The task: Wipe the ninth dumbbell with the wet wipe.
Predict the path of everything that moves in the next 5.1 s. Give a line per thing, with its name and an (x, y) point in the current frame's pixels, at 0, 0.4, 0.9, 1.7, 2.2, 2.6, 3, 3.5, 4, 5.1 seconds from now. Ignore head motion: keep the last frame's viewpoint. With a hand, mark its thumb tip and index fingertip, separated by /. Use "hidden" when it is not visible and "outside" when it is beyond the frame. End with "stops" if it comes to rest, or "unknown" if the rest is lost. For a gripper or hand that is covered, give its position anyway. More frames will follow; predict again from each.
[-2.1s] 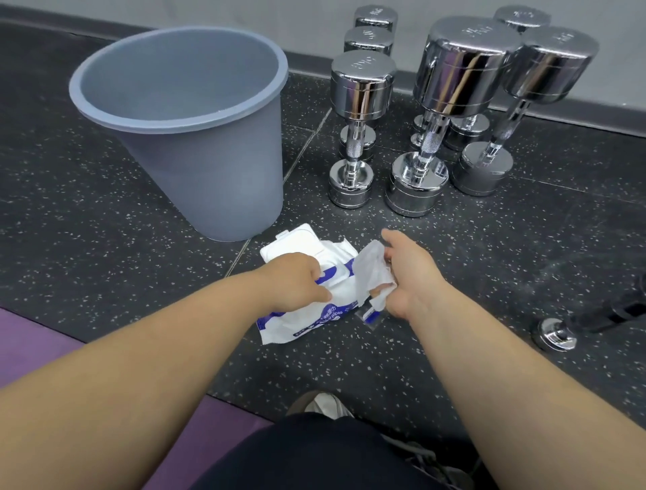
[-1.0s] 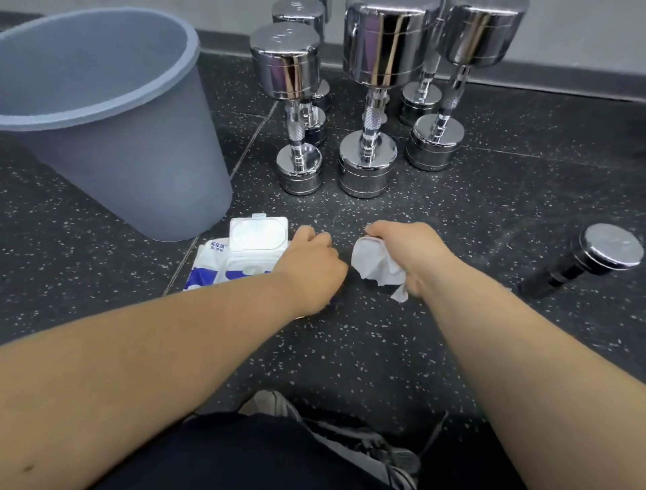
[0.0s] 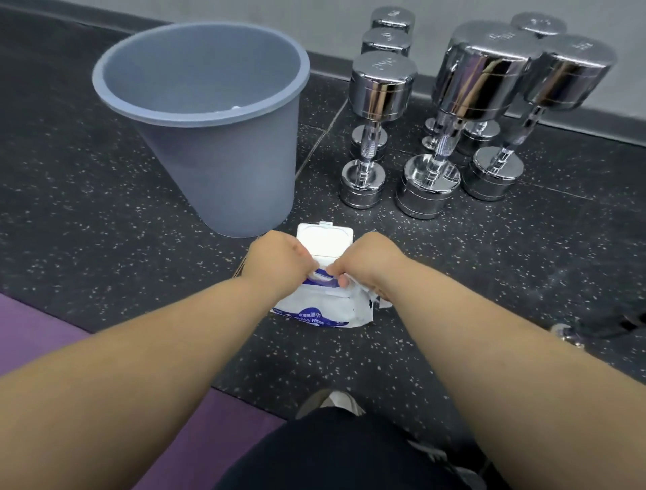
white and blue wet wipe pack: (319, 293) (320, 290) (323, 289) (336, 280) stops
white wet wipe: (380, 298) (378, 310) (376, 324) outside outside outside outside outside outside outside
left hand: (310, 264)/(309, 271) (317, 272)/(289, 225) (313, 282)/(320, 267) outside outside outside outside outside outside outside
right hand: (333, 273)/(347, 279) (327, 276)/(350, 270) (346, 304)/(329, 274) outside outside outside outside outside outside (582, 331)/(610, 344)

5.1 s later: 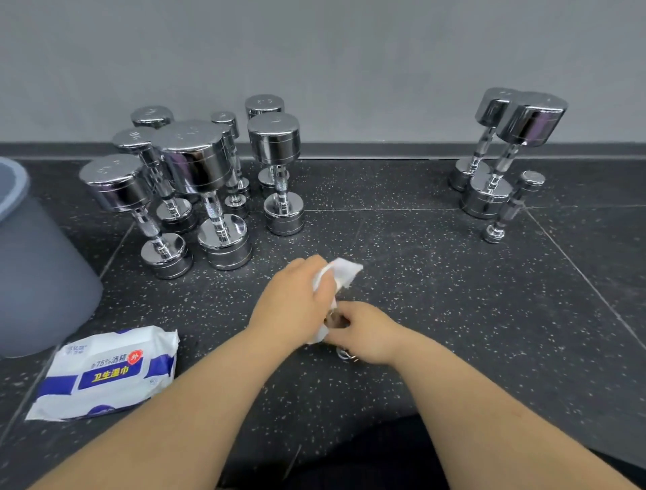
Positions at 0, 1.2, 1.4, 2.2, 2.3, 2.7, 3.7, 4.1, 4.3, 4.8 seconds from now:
white wet wipe: (336, 280) (229, 215) (237, 209) (220, 186) (264, 224) (267, 190) (225, 187) (232, 189) (210, 189) (241, 194)
small chrome dumbbell: (339, 321) (258, 271) (267, 255) (269, 225) (269, 209) (275, 209) (229, 201) (224, 195) (202, 191) (249, 251)
left hand: (326, 270)/(323, 283) (229, 177)/(213, 200) (192, 145)/(233, 182) (148, 142)/(247, 142) (208, 163)/(311, 181) (243, 121)/(298, 178) (168, 115)/(228, 141) (168, 113)/(236, 142) (141, 105)/(208, 134) (290, 195)/(275, 212)
right hand: (312, 332)/(331, 334) (256, 244)/(250, 283) (285, 234)/(262, 279) (311, 246)/(293, 251) (314, 236)/(295, 236) (299, 205)/(267, 248) (307, 209)/(298, 254) (306, 190)/(284, 237) (283, 192)/(268, 233) (289, 138)/(308, 142)

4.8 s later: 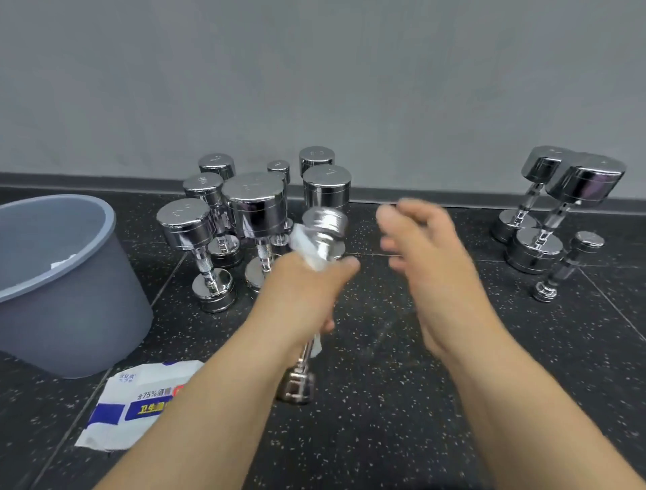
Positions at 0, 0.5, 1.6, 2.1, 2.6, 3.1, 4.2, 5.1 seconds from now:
white wet wipe: (308, 251) (379, 295) (416, 323) (422, 338) (335, 265) (212, 250) (303, 232) (280, 222)
small chrome dumbbell: (311, 305) (377, 361) (414, 340) (446, 335) (421, 282) (284, 253) (330, 278) (307, 270)
left hand: (354, 254)/(338, 269) (458, 337)/(424, 366) (435, 336)/(417, 367) (465, 370)/(447, 395) (352, 247)/(372, 265) (228, 202)/(272, 208) (286, 218)/(286, 256) (242, 195)/(301, 205)
right hand: (368, 211)/(377, 208) (367, 238)/(374, 222) (415, 229)/(428, 228) (466, 202)/(479, 216) (480, 225)/(480, 228) (307, 276)/(316, 283) (363, 278)/(373, 302) (337, 283)/(337, 309)

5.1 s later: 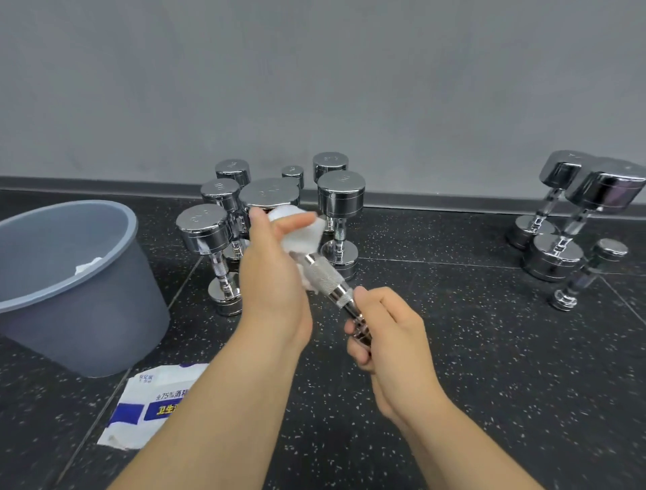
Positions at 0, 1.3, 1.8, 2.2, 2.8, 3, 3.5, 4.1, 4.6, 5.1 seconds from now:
white wet wipe: (299, 230) (324, 253) (321, 273) (331, 256) (334, 282) (327, 290) (498, 288) (512, 278) (442, 218) (340, 307)
small chrome dumbbell: (325, 278) (356, 269) (341, 254) (327, 255) (334, 269) stops
small chrome dumbbell: (586, 276) (586, 276) (586, 276) (586, 276) (586, 276) (586, 276) (586, 274) (541, 284) (449, 302) (375, 366)
left hand: (262, 204)/(319, 214) (336, 227)/(337, 254) (324, 258)/(332, 265) (328, 251)/(334, 244) (343, 280)/(335, 268) (331, 287)/(324, 283) (500, 289)/(500, 292) (510, 275)/(514, 277) (452, 229)/(462, 224) (329, 278)/(337, 279)
right hand: (353, 291)/(353, 317) (340, 299)/(351, 316) (325, 284)/(327, 269) (317, 285)/(319, 270) (331, 300)/(335, 279) (371, 300)/(372, 273) (581, 274)/(590, 289) (537, 274)/(545, 282) (418, 270)/(434, 276) (349, 346)/(355, 354)

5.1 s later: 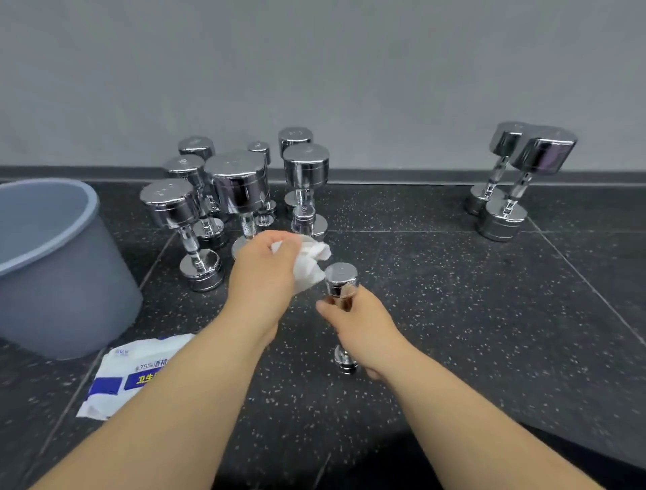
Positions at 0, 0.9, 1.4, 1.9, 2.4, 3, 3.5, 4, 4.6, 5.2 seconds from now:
white wet wipe: (307, 261) (336, 298) (338, 293) (344, 282) (349, 297) (350, 292) (350, 288) (327, 290) stops
small chrome dumbbell: (344, 317) (341, 317) (338, 318) (335, 321) (339, 319) (327, 319) (333, 317) (339, 314) (337, 316) (341, 313)
left hand: (296, 234)/(303, 235) (358, 300)/(350, 273) (351, 297)/(355, 273) (355, 275)/(331, 281) (347, 278)/(364, 262) (330, 265)/(314, 306) (339, 286)/(347, 256) (320, 267)/(325, 276) (309, 286)/(317, 276) (348, 310)/(356, 288)
right hand: (318, 298)/(324, 304) (334, 321)/(330, 303) (329, 320)/(327, 305) (338, 331)/(332, 339) (335, 323)/(334, 324) (317, 328)/(316, 317) (332, 322)/(326, 316) (336, 310)/(345, 283) (333, 311)/(331, 318) (342, 307)/(350, 271)

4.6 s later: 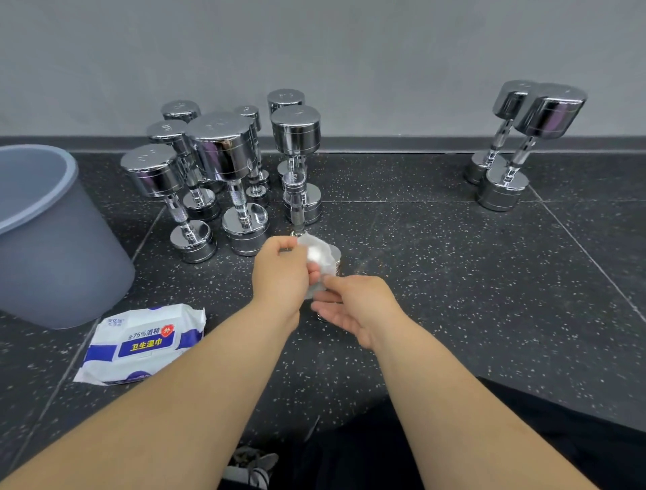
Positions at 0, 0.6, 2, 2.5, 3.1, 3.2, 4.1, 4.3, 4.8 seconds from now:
white wet wipe: (319, 261) (318, 258) (330, 251) (339, 253) (339, 257) (335, 261) (306, 238) (269, 187) (238, 210)
small chrome dumbbell: (325, 283) (330, 280) (331, 281) (335, 283) (326, 280) (325, 280) (308, 272) (294, 250) (285, 269)
left hand: (297, 253)/(305, 243) (336, 277)/(344, 255) (318, 251)/(331, 242) (347, 285)/(351, 249) (329, 275)/(353, 252) (335, 279)/(335, 255) (293, 211)/(301, 237) (305, 190)/(306, 196) (278, 202)/(271, 216)
right hand: (321, 278)/(319, 285) (330, 274)/(339, 238) (323, 283)/(346, 232) (327, 296)/(318, 278) (313, 290)/(316, 281) (310, 290)/(312, 282) (294, 285)/(305, 286) (266, 248)/(282, 257) (291, 257)/(285, 308)

